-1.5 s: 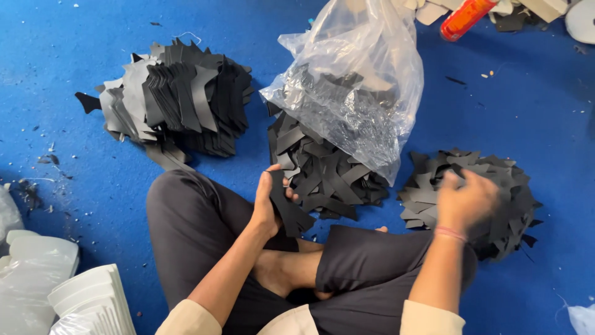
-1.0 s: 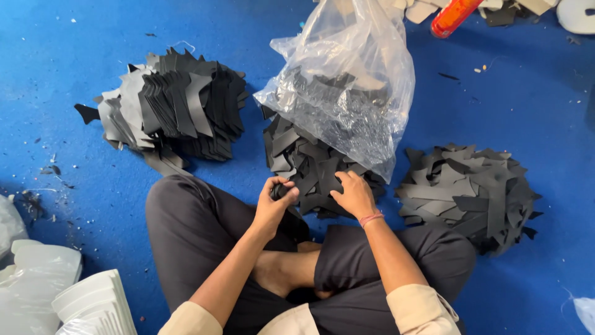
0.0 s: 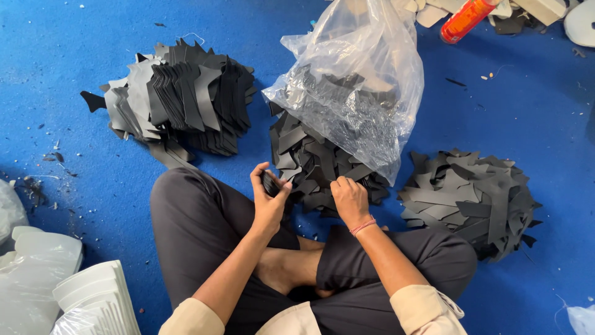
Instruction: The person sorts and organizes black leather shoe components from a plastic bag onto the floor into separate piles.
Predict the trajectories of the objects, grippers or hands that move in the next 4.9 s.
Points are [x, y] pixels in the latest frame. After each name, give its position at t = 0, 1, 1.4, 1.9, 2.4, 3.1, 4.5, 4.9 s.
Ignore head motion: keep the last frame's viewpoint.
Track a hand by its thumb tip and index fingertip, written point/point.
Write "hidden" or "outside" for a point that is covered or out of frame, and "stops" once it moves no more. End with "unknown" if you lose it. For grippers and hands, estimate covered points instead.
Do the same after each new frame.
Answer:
small stack of black leather pieces: [273, 188] [279, 192] [296, 192] [276, 186] [276, 192] [276, 195] outside outside
black leather piece: hidden [323, 193] [318, 218] [489, 152] hidden hidden hidden hidden
black leather piece: hidden hidden hidden hidden [320, 199] [541, 175] hidden hidden
left hand: [290, 185]/[269, 166] [293, 187]/[282, 173] [309, 195]/[299, 189] [287, 180]/[280, 168] [278, 173]/[274, 172] [272, 167]/[268, 163] outside outside
right hand: [336, 189]/[335, 190] [329, 189]/[331, 182] [315, 206]/[313, 196] [465, 172]/[467, 170] [332, 208]/[337, 193] [513, 195]/[511, 183] [378, 235]/[408, 225] [300, 271]/[309, 252]

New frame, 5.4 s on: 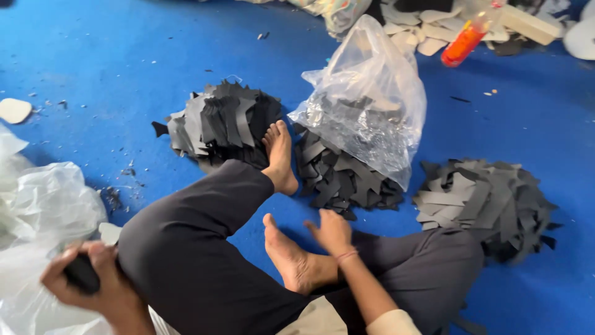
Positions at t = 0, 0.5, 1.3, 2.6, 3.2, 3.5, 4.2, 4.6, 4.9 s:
clear plastic bag: [367, 100] [367, 100] [351, 94] [369, 52] [434, 25] [481, 78] [356, 147] [349, 189] [329, 197]
small stack of black leather pieces: [82, 272] [201, 150] [246, 248] [251, 276] [262, 279] [253, 236] [119, 172] [176, 198] [199, 158]
left hand: [99, 249]/[75, 259] [202, 132]/[203, 120] [263, 186]/[267, 170] [265, 191]/[270, 176] [267, 192]/[271, 177] [257, 221]/[271, 207] [143, 163]/[141, 151] [206, 195]/[199, 184] [237, 158]/[232, 147]
right hand: [304, 226]/[324, 210] [339, 199]/[347, 192] [342, 91]/[353, 84] [355, 60]/[373, 53] outside/[560, 0] [574, 52]/[578, 34] [387, 158]/[380, 121] [372, 197]/[360, 167] [368, 197]/[366, 173]

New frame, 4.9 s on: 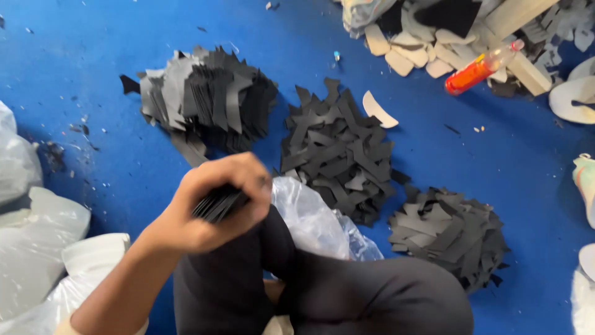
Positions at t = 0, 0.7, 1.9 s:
small stack of black leather pieces: [219, 203] [275, 206] [292, 236]
left hand: [263, 209]/[261, 199] [304, 234]/[311, 229] [320, 266]/[335, 257]
right hand: [351, 228]/[354, 203] [409, 280]/[410, 273] [302, 198]/[304, 200]

